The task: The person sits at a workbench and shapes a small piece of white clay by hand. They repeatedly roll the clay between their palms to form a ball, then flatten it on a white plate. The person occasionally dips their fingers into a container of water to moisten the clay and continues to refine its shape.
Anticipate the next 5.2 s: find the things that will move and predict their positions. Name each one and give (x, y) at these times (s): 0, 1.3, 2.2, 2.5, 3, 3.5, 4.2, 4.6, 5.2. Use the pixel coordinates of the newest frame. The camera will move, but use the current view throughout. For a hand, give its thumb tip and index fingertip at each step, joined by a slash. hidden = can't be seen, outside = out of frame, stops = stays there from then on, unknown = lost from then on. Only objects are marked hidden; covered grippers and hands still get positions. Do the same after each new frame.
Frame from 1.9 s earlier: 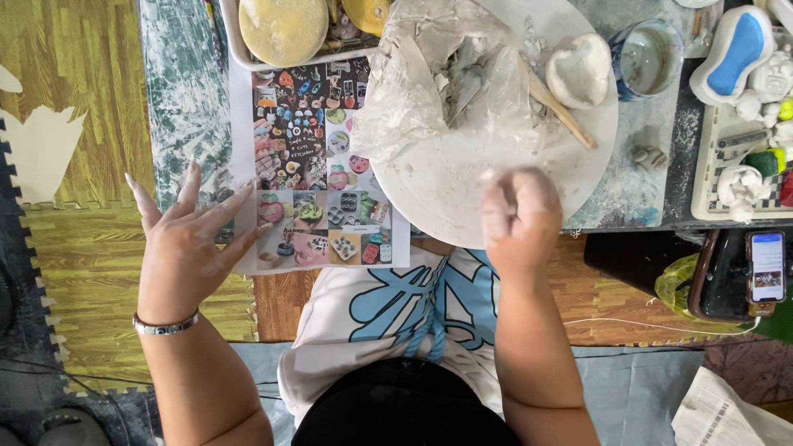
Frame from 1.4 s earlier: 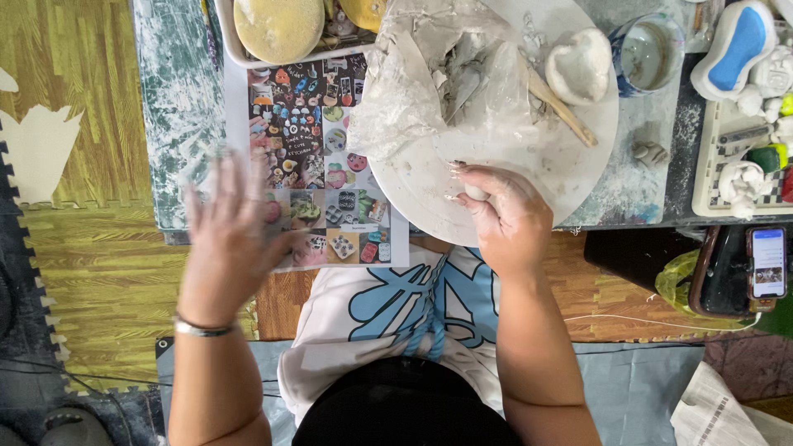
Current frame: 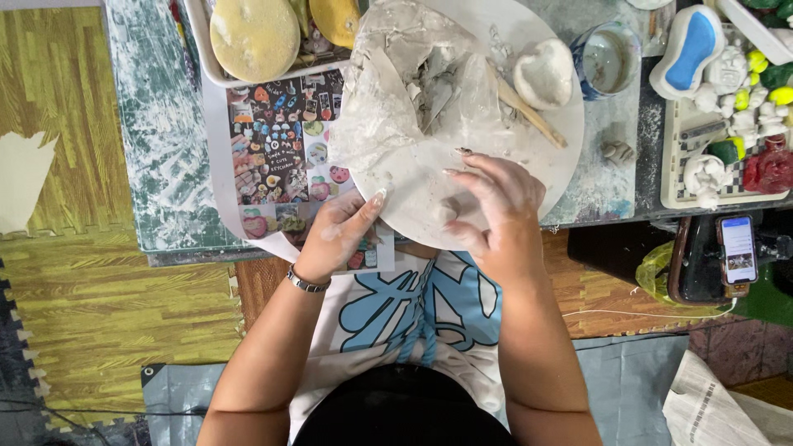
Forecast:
right hand: (438, 224)/(453, 176) (391, 160)/(441, 96) (391, 153)/(427, 90) (396, 142)/(435, 88) (473, 149)/(498, 119) (387, 166)/(412, 123) (467, 101)/(501, 79) (393, 115)/(424, 70) (376, 148)/(404, 93)

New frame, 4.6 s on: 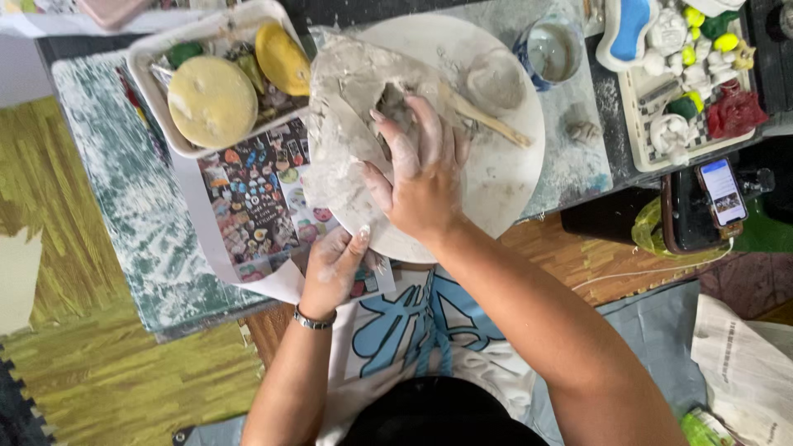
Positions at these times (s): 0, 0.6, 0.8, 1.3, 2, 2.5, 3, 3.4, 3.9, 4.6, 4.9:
small piece of white clay: (434, 229) (434, 229) (434, 229) (434, 229) (447, 228) (456, 233) (451, 218) (454, 221) (457, 227) (466, 233) (452, 237)
left hand: (365, 231)/(373, 246) (363, 233)/(373, 243) (362, 235)/(374, 237) (365, 236)/(373, 248) (353, 236)/(346, 270) (446, 238)/(442, 257) (437, 226)/(452, 239) (432, 224)/(442, 242) (461, 233)/(464, 231) (440, 228)/(452, 238) (462, 249)/(464, 241)
right hand: (362, 164)/(382, 120) (354, 199)/(368, 145) (349, 229)/(357, 167) (422, 216)/(452, 164) (435, 241)/(439, 203) (449, 257)/(452, 197) (453, 230)/(446, 192) (455, 250)/(452, 189) (451, 242)/(445, 202) (439, 248)/(457, 213) (441, 250)/(443, 219)

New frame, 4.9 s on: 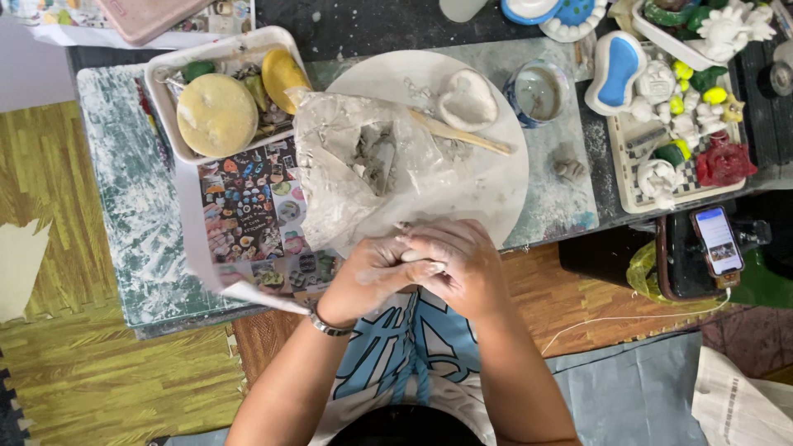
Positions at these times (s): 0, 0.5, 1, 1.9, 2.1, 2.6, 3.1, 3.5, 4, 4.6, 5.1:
small piece of white clay: (416, 256) (418, 257) (422, 254) (424, 245) (424, 241) (418, 244) (416, 239) (419, 241) (417, 241) (421, 245) (425, 253)
left hand: (429, 270)/(434, 263) (428, 263)/(432, 265) (420, 257)/(429, 255) (412, 240)/(421, 252) (413, 236)/(417, 257) (403, 242)/(416, 251) (401, 245)/(416, 254) (401, 237)/(412, 254) (404, 244)/(419, 251) (406, 247)/(415, 253) (410, 240)/(418, 240)
right hand: (408, 269)/(409, 239) (414, 267)/(403, 237) (411, 269)/(407, 239) (407, 265)/(419, 223) (407, 262)/(413, 221) (411, 260)/(414, 216) (411, 252)/(416, 198) (402, 269)/(416, 207) (427, 244)/(414, 212) (420, 254)/(414, 226) (427, 276)/(426, 232)

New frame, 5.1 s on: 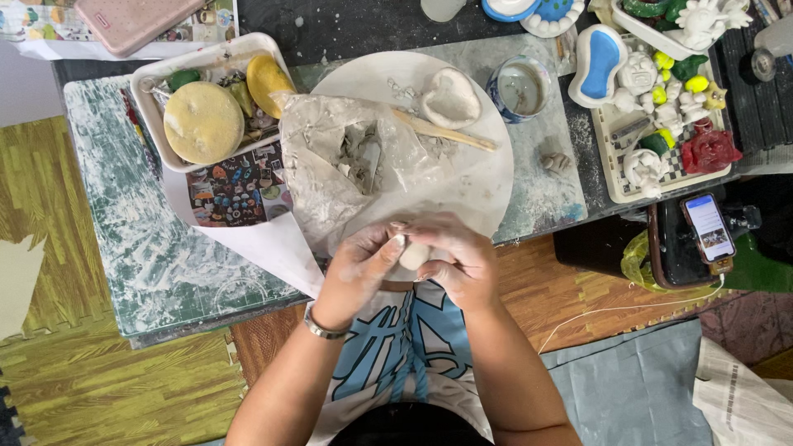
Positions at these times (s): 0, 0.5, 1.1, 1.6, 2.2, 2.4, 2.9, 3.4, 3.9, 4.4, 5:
small piece of white clay: (414, 254) (398, 246) hidden hidden (406, 248) (408, 249) (412, 239) (417, 227) (416, 237) (420, 249) hidden
left hand: (399, 242)/(408, 242) (246, 272)/(264, 260) (340, 255)/(359, 250) (340, 256)/(360, 257) (351, 259)/(353, 273) (353, 272)/(354, 297) (389, 233)/(406, 256) (403, 235)/(419, 243) (399, 226)/(423, 232) (404, 234)/(422, 251) (420, 237)/(435, 248)
right hand: (415, 276)/(412, 233) (395, 250)/(389, 217) (324, 229)/(338, 169) (334, 246)/(341, 217) (396, 263)/(408, 223) (408, 257)/(406, 233) (436, 239)/(434, 223) (427, 246)/(431, 192) (426, 242)/(426, 230) (422, 251)/(418, 227) (500, 92)/(506, 80)

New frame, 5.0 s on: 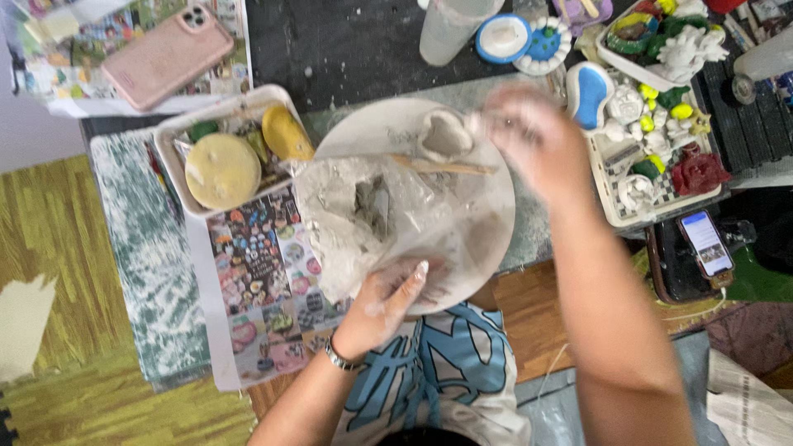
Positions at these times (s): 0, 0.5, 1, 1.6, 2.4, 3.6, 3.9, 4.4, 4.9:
small piece of white clay: hidden hidden hidden hidden (409, 347) outside outside outside outside
left hand: (419, 273)/(436, 281) (430, 280)/(443, 310) (426, 280)/(443, 303) (412, 298)/(447, 278) (343, 314)/(423, 261) (364, 423)/(426, 301) (363, 434)/(450, 349) outside/(499, 432) outside
right hand: (482, 134)/(486, 123) (481, 1)/outside outside (476, 65)/(479, 51) (444, 418)/(481, 316) (350, 393)/(429, 312) outside/(541, 415) (486, 410)/(500, 408) outside

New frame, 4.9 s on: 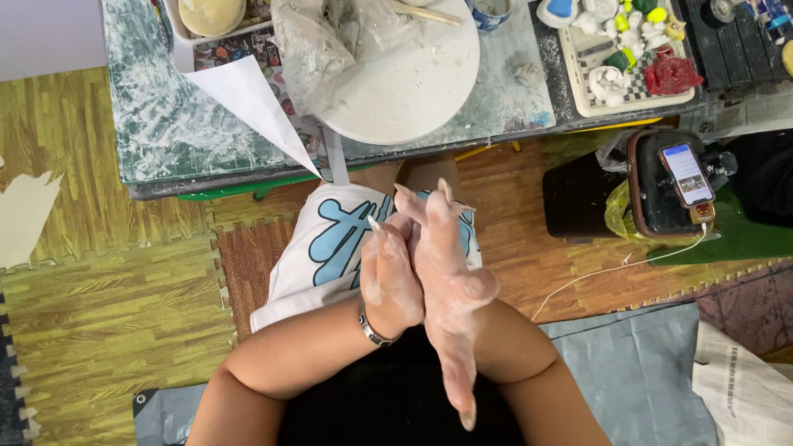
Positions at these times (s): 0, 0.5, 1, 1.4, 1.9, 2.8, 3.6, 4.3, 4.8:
small piece of white clay: (402, 252) (427, 277) (427, 253) hidden hidden hidden (404, 267) (401, 263) (398, 258)
left hand: (377, 233)/(436, 207) (383, 199)/(427, 186) (367, 164)/(416, 126) (411, 236)/(422, 143) (418, 261)/(469, 223) (399, 247)/(436, 258) (388, 171)/(435, 184) (303, 173)/(372, 108) (320, 173)/(421, 118)
right hand: (453, 358)/(481, 268) (589, 260)/(556, 119) (504, 233)/(512, 135) (518, 261)/(499, 133) (465, 426)/(504, 332) (486, 418)/(524, 332) (489, 273)/(490, 206) (399, 244)/(375, 228) (397, 270)/(392, 159)

